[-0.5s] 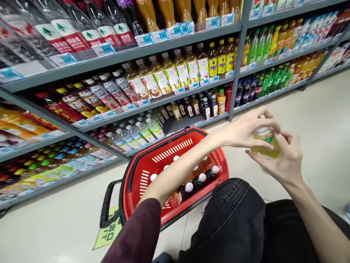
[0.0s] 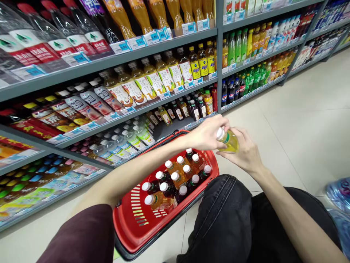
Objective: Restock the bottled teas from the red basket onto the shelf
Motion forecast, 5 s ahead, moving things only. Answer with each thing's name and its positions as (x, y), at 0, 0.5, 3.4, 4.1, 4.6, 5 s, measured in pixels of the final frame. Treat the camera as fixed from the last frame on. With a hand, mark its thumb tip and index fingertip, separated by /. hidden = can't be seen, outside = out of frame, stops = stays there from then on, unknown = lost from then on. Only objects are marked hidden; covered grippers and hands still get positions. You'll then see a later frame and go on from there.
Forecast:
pale yellow tea bottle: (228, 141) (166, 111) hidden hidden (154, 121) (153, 120)
left hand: (225, 145)/(223, 132) (162, 111)/(153, 97) unknown
right hand: (220, 148)/(227, 129) (226, 156)/(224, 157) unknown

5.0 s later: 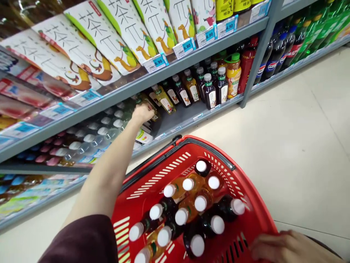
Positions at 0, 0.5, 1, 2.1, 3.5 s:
left hand: (152, 111)/(149, 112) (156, 123)/(153, 126) (236, 221)/(234, 203) (240, 214)/(236, 194) unknown

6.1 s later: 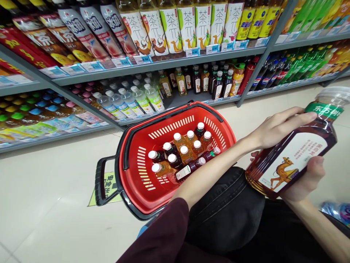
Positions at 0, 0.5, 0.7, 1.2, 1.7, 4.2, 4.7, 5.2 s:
dark red tea bottle with camel label: (295, 150) (292, 149) (288, 147) (280, 141) (262, 136) (269, 141) stops

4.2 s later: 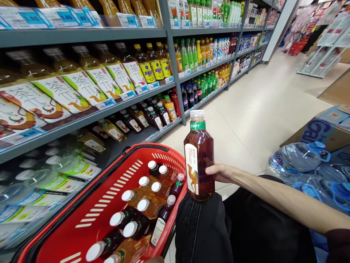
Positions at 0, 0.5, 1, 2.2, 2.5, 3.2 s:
dark red tea bottle with camel label: (199, 159) (200, 159) (201, 159) (196, 139) (167, 112) (120, 130)
right hand: (206, 174)/(192, 164) (206, 174)/(192, 163) (205, 179)/(193, 165) (204, 163)/(196, 144) (204, 164)/(199, 154) (205, 193)/(196, 191)

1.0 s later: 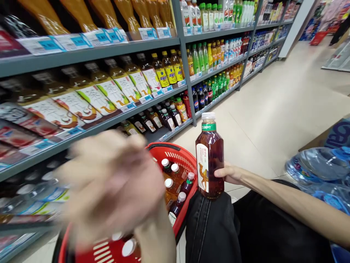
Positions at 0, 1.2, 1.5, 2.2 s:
dark red tea bottle with camel label: (210, 159) (205, 139) (180, 114) (138, 129)
right hand: (214, 177)/(203, 163) (213, 162)/(205, 144) (213, 163)/(208, 154) (213, 191)/(204, 188)

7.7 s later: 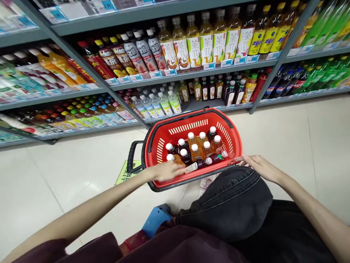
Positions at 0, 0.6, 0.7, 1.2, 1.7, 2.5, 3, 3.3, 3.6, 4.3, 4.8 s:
pale yellow tea bottle with flower label: (176, 161) (177, 160) (176, 161) (175, 163) (175, 158) (265, 153) (277, 153) (278, 151) (276, 146) stops
left hand: (185, 171)/(185, 169) (178, 159)/(176, 152) (177, 163)/(175, 154) (178, 160)/(176, 155) (170, 143)/(169, 149) (312, 131)/(303, 141) (269, 149)/(281, 135) (262, 157)/(277, 139) (257, 157)/(272, 152) (259, 151)/(269, 158) (258, 151)/(266, 158)

